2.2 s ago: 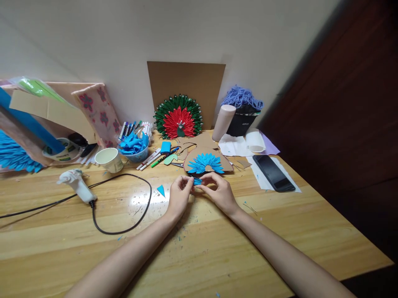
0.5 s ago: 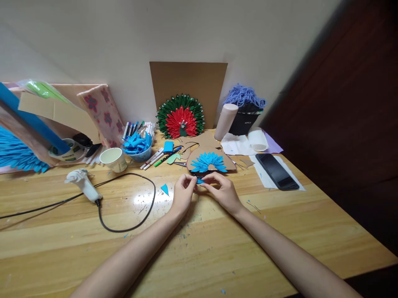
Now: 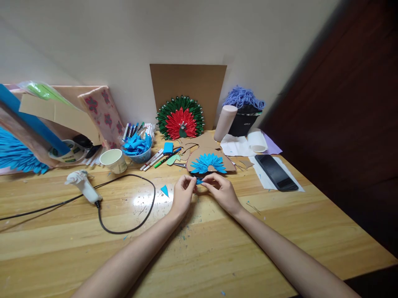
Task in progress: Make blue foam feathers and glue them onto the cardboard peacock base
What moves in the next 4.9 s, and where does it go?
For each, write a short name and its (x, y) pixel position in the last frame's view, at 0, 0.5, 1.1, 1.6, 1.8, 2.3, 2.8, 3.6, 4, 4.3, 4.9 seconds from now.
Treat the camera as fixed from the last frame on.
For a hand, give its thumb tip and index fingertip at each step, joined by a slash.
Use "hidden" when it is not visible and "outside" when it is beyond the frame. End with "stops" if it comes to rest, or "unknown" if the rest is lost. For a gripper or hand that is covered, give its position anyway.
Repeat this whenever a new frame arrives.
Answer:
blue foam feather: (199, 182) (198, 181) (198, 181) (198, 181) (198, 180) (198, 181) (196, 179) (196, 180) (176, 179) (171, 199) hidden
left hand: (197, 177)/(195, 183) (195, 178)/(195, 183) (196, 178)/(195, 184) (195, 178)/(194, 183) (195, 178)/(194, 183) (194, 178)/(193, 183) (191, 177)/(191, 184) (192, 178)/(191, 184) (172, 178)/(171, 183) (166, 197)/(166, 202) (204, 196)/(204, 188)
right hand: (204, 183)/(203, 183) (204, 182)/(204, 182) (205, 182)/(203, 183) (205, 183)/(203, 182) (205, 183)/(203, 183) (206, 183)/(202, 183) (207, 181)/(205, 179) (206, 182)/(205, 185) (210, 176)/(209, 173) (201, 188)/(204, 187) (207, 182)/(202, 180)

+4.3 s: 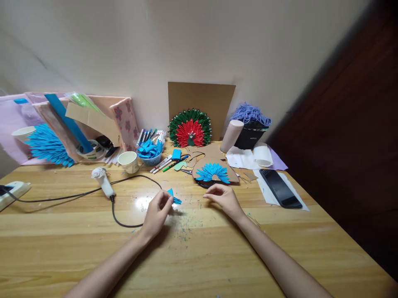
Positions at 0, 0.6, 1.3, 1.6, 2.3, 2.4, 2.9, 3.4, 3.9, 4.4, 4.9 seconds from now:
blue foam feather: (177, 200) hidden hidden (184, 215) (184, 215) (184, 215) (184, 215) (184, 215) (184, 216) (185, 209) (174, 201)
left hand: (173, 197)/(172, 202) (206, 201)/(208, 193) (214, 188)/(215, 184) (215, 193)/(215, 191) (160, 149)/(161, 136) (172, 154)/(174, 142) (205, 184)/(207, 184) (181, 223)/(178, 211) (180, 220)/(180, 215) (183, 206)/(181, 213) (171, 202)/(170, 211)
right hand: (205, 194)/(207, 193) (211, 188)/(206, 186) (213, 189)/(208, 183) (210, 194)/(205, 183) (265, 178)/(283, 174) (269, 183)/(287, 180) (267, 181)/(285, 175) (210, 193)/(202, 192) (192, 216)/(190, 213) (194, 211)/(192, 210) (199, 205)/(195, 198)

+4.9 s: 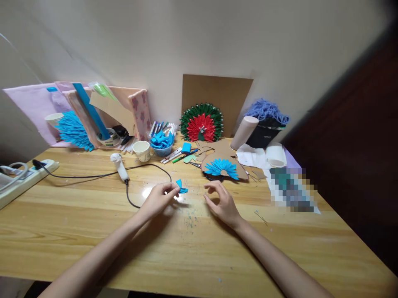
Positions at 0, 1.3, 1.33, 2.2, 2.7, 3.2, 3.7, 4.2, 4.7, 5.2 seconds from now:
blue foam feather: (183, 190) (121, 175) (121, 175) (122, 177) stops
white hot glue gun: (119, 166) (136, 179) (137, 178) (139, 178) stops
left hand: (181, 190)/(179, 198) (114, 175)/(116, 177) stops
right hand: (208, 196)/(204, 189) (136, 188)/(136, 189) (136, 188)/(136, 189) (138, 187)/(137, 186) (137, 186)/(137, 188) (137, 186)/(137, 189) (138, 186)/(138, 190) (138, 186)/(139, 191) (138, 186)/(137, 188) (138, 186)/(138, 187)

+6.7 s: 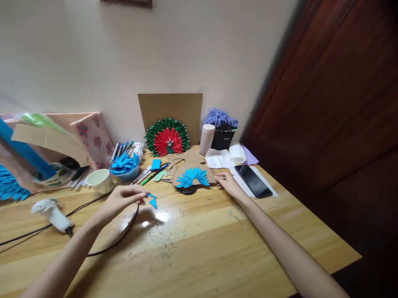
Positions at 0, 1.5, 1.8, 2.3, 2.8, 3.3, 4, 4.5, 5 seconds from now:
blue foam feather: (151, 196) (195, 201) (194, 203) (195, 207) stops
cardboard peacock base with blue feathers: (194, 175) (196, 233) (196, 233) (197, 239) stops
left hand: (146, 197)/(148, 198) (194, 198)/(194, 199) (194, 200)/(195, 201) (195, 202)/(194, 204) (196, 201)/(195, 205) stops
right hand: (216, 177)/(217, 176) (199, 190)/(194, 192) (199, 192)/(194, 192) (201, 209)/(200, 207) (202, 209)/(201, 209) (202, 208)/(203, 210) (201, 208)/(202, 210) (201, 213)/(197, 212) (199, 213)/(200, 214)

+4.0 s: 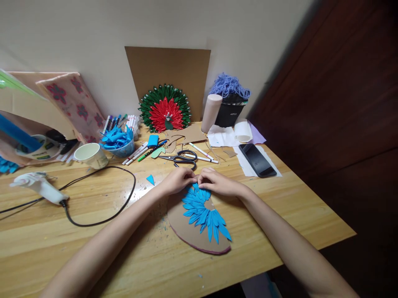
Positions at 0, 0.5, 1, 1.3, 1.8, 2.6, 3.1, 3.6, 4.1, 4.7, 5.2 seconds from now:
cardboard peacock base with blue feathers: (197, 215) (197, 215) (195, 215) (195, 216) (194, 217) (194, 217) (195, 218) (194, 217) (203, 216) (200, 221) (192, 224)
left hand: (197, 180)/(196, 183) (196, 180)/(195, 183) (195, 180)/(195, 182) (195, 181)/(195, 182) (196, 182)/(195, 184) (195, 185)/(195, 186) (195, 187)/(194, 185) (190, 179)/(187, 180) (184, 195)/(185, 188) (184, 186)/(185, 188) (172, 167)/(172, 170)
right hand: (199, 186)/(200, 187) (199, 191)/(195, 189) (197, 190)/(198, 191) (196, 189)/(199, 192) (196, 190)/(197, 191) (196, 192)/(196, 190) (198, 192)/(197, 192) (199, 192)/(197, 192) (199, 191)/(197, 188) (198, 184)/(196, 180) (200, 186)/(201, 182)

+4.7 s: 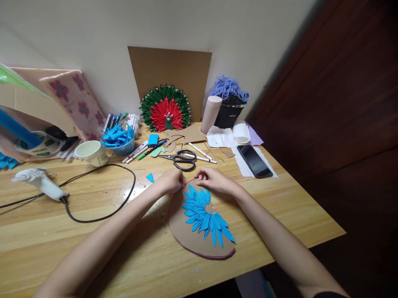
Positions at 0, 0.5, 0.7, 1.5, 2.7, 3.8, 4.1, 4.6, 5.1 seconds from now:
cardboard peacock base with blue feathers: (198, 219) (190, 222) (188, 221) (177, 182) (181, 183) stops
left hand: (183, 185)/(184, 187) (172, 166)/(172, 168) (168, 171)/(164, 169) (178, 159)/(175, 161) (183, 158)/(179, 162) (185, 158)/(183, 158) stops
right hand: (197, 183)/(195, 179) (199, 184)/(200, 181) (200, 184)/(202, 181) (200, 170)/(196, 167) (199, 175)/(192, 160) (201, 173)/(193, 161) stops

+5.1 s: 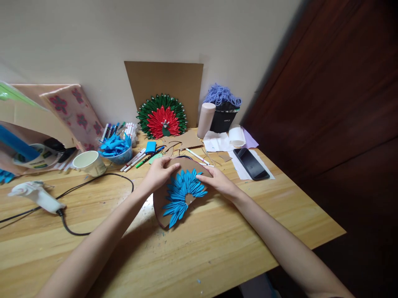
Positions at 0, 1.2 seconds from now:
right hand: (197, 176)/(190, 166) (195, 179)/(193, 177)

